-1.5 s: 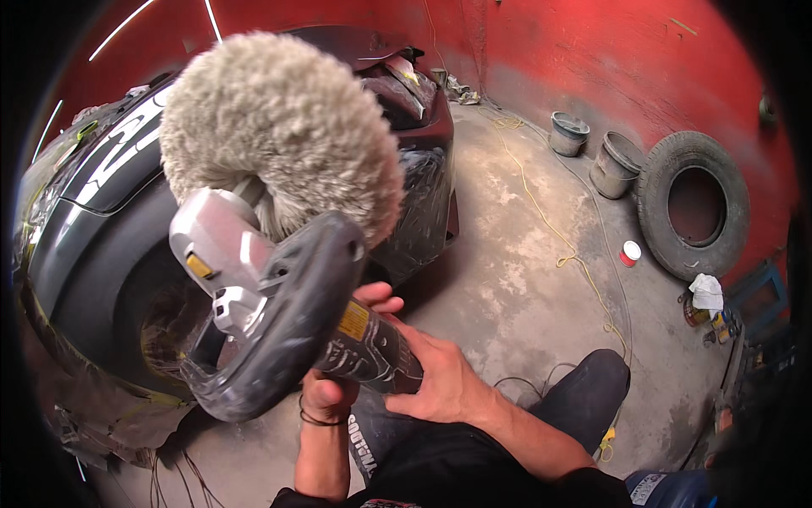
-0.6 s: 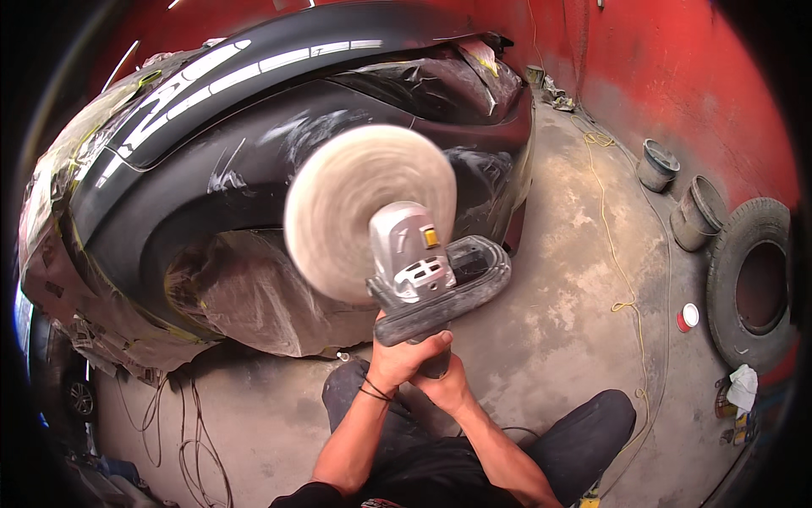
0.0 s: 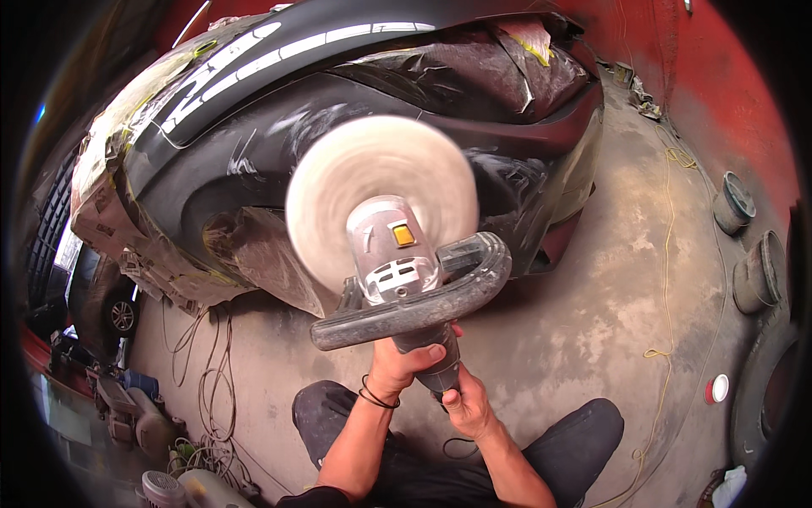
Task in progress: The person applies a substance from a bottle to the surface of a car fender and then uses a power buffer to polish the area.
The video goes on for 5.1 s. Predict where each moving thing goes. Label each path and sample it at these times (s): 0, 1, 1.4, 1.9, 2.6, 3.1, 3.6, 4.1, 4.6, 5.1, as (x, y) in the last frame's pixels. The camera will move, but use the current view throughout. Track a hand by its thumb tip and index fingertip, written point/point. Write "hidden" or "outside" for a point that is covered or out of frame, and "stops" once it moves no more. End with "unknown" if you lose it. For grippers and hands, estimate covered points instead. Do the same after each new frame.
power buffer with wool pad: (396, 260) (410, 260) (519, 261) (535, 276) (485, 298) (515, 298) (458, 311) (475, 324) (520, 323) (568, 264)
left hand: (440, 350)/(442, 305) (472, 344)/(467, 304) (524, 341)/(512, 302) (535, 345)/(508, 312) (504, 359)/(486, 326) (503, 358)/(488, 325) (462, 370)/(452, 339) (467, 376)/(454, 351) (502, 372)/(483, 338) (551, 335)/(528, 300)
right hand: (448, 392)/(437, 365) (434, 380)/(452, 356) (458, 361)/(463, 355) (465, 369)/(475, 345) (440, 382)/(443, 377) (441, 370)/(443, 364) (405, 387)/(408, 383) (410, 395)/(412, 387) (450, 385)/(439, 377) (487, 361)/(484, 353)

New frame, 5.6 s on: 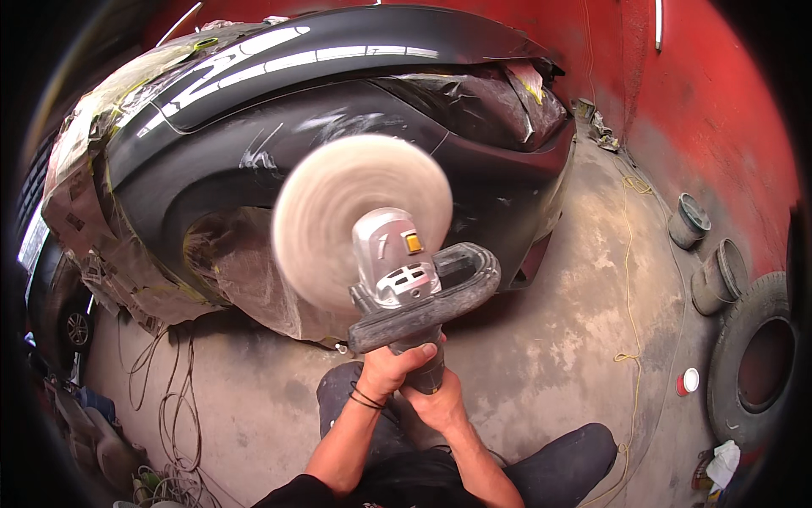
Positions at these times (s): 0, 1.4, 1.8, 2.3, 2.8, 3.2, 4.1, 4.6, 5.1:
power buffer with wool pad: (397, 267) (453, 155) (365, 150) (527, 176) (428, 93) (532, 174) (479, 230) (269, 201) (459, 253)
left hand: (433, 349)/(432, 316) (522, 250)/(498, 227) (445, 226)/(435, 210) (616, 268)/(566, 258) (540, 148)/(507, 171) (612, 254)/(577, 256) (492, 324)/(479, 300) (306, 285)/(333, 263) (443, 341)/(443, 306)
right hand: (402, 382)/(410, 365) (483, 370)/(490, 372) (426, 365)/(448, 371) (599, 376)/(573, 396) (571, 292)/(548, 329) (605, 362)/(578, 389) (427, 387)/(432, 395) (310, 356)/(344, 335) (388, 361)/(395, 359)

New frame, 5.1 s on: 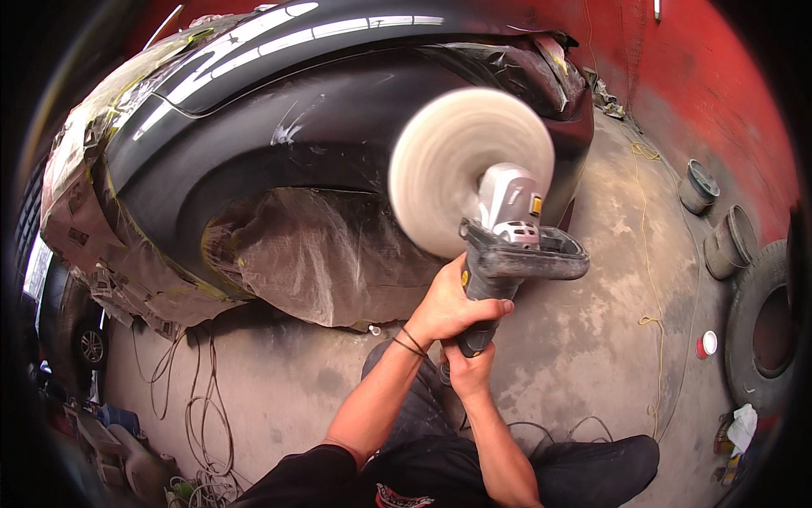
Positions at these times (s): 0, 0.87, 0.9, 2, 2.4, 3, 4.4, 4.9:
power buffer with wool pad: (509, 220) (306, 262) (313, 264) (377, 279) (502, 291) (329, 251) (398, 176) (300, 252)
left hand: (506, 308)/(498, 273) (350, 320)/(347, 290) (355, 324)/(351, 294) (395, 333)/(381, 300) (486, 341)/(472, 316) (381, 319)/(384, 286) (406, 270)/(409, 228) (349, 304)/(373, 280)
right hand: (442, 335)/(447, 333) (341, 341)/(348, 318) (343, 343)/(350, 320) (373, 348)/(386, 329) (421, 347)/(424, 343) (374, 347)/(382, 318) (381, 314)/(390, 295) (397, 370)/(410, 346)

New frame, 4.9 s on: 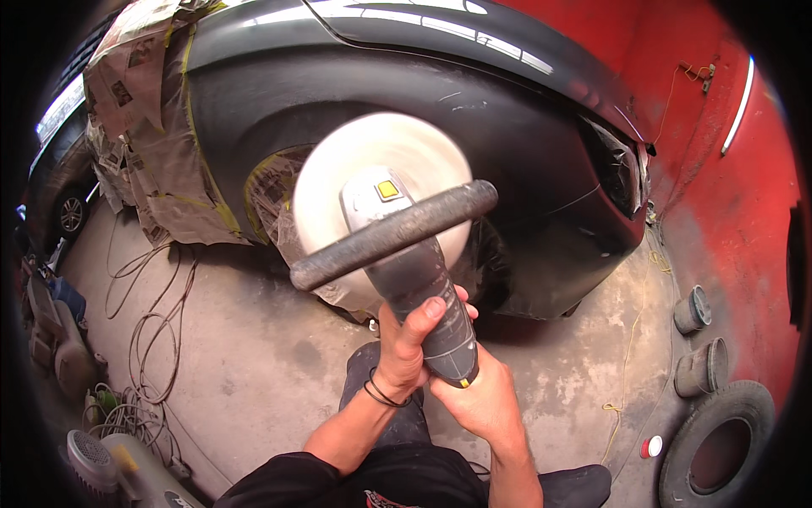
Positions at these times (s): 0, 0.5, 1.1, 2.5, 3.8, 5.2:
power buffer with wool pad: (393, 229) (455, 295) (332, 212) (602, 181) (572, 343) (534, 358)
left hand: (443, 302)/(457, 287) (487, 361)/(483, 336) (404, 335)/(417, 273) (649, 277)/(627, 254) (574, 377)/(544, 385) (518, 373)/(497, 375)
right hand: (438, 376)/(450, 357) (451, 407)/(459, 396) (413, 401)/(431, 372) (599, 369)/(595, 380) (537, 395)/(527, 394) (517, 365)/(507, 366)

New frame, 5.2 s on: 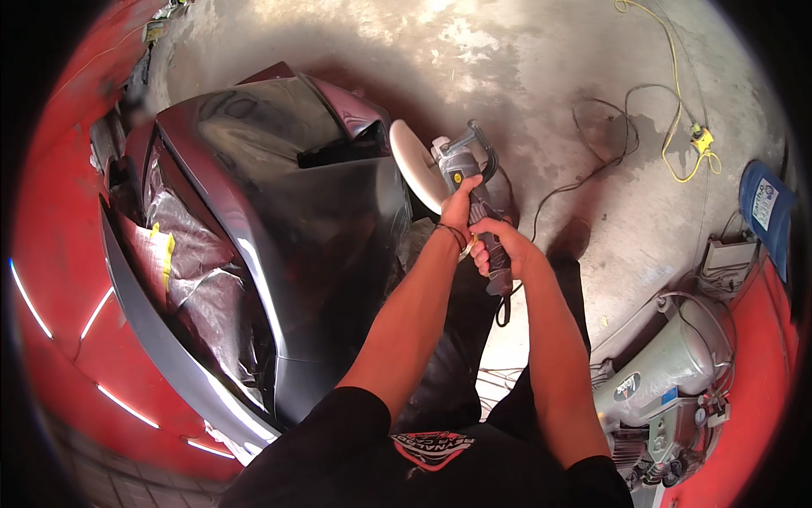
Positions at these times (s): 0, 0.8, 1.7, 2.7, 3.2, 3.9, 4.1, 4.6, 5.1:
power buffer with wool pad: (455, 165) (458, 172) (470, 217) (452, 248) (461, 232) (443, 296) (450, 264) (448, 202) (461, 255)
left hand: (478, 177)/(483, 187) (476, 181)/(480, 192) (492, 235)/(476, 249) (478, 278)/(462, 285) (481, 259)/(460, 271) (470, 334)/(458, 331) (473, 295)/(472, 295) (474, 235)/(478, 244) (484, 274)/(491, 284)
right hand: (473, 229)/(476, 240) (475, 230)/(479, 240) (488, 287)/(490, 299) (465, 332)/(463, 340) (471, 308)/(462, 315) (462, 387)/(457, 394) (463, 349)/(462, 357) (463, 298)/(462, 308) (472, 334)/(474, 344)

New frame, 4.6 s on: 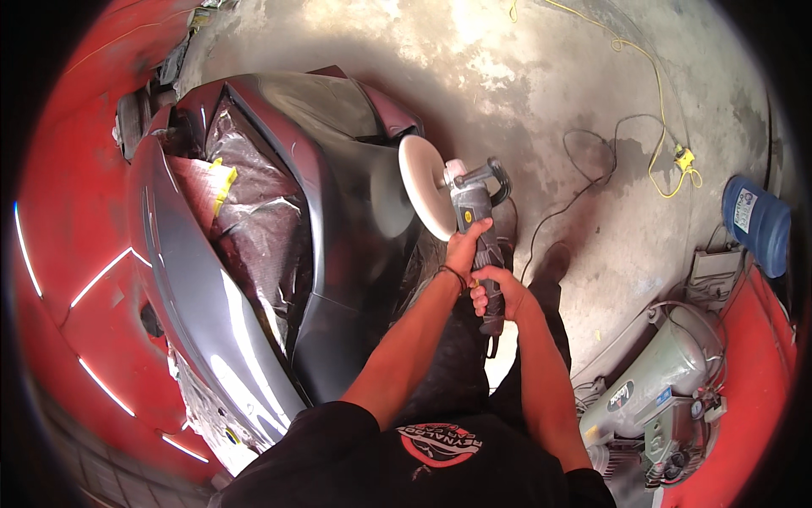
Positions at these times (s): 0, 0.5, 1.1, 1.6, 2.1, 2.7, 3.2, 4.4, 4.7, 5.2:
power buffer with wool pad: (466, 193) (473, 242) (442, 174) (464, 231) (444, 191) (455, 268) (426, 195) (400, 223) (392, 279) (357, 172)
left hand: (486, 222)/(487, 234) (491, 260)/(497, 273) (471, 198)/(487, 211) (486, 250)/(498, 262) (473, 216)/(494, 230) (483, 296)/(498, 303) (454, 244)/(489, 246) (438, 294)/(479, 274) (430, 350)/(469, 324) (403, 230)/(451, 204)
right hand: (475, 275)/(473, 285) (481, 311)/(482, 321) (473, 272)/(477, 279) (475, 314)/(478, 322) (470, 294)/(473, 302) (476, 367)/(477, 371) (459, 336)/(467, 334) (472, 370)/(488, 368) (470, 410)/(487, 406) (467, 327)/(484, 333)

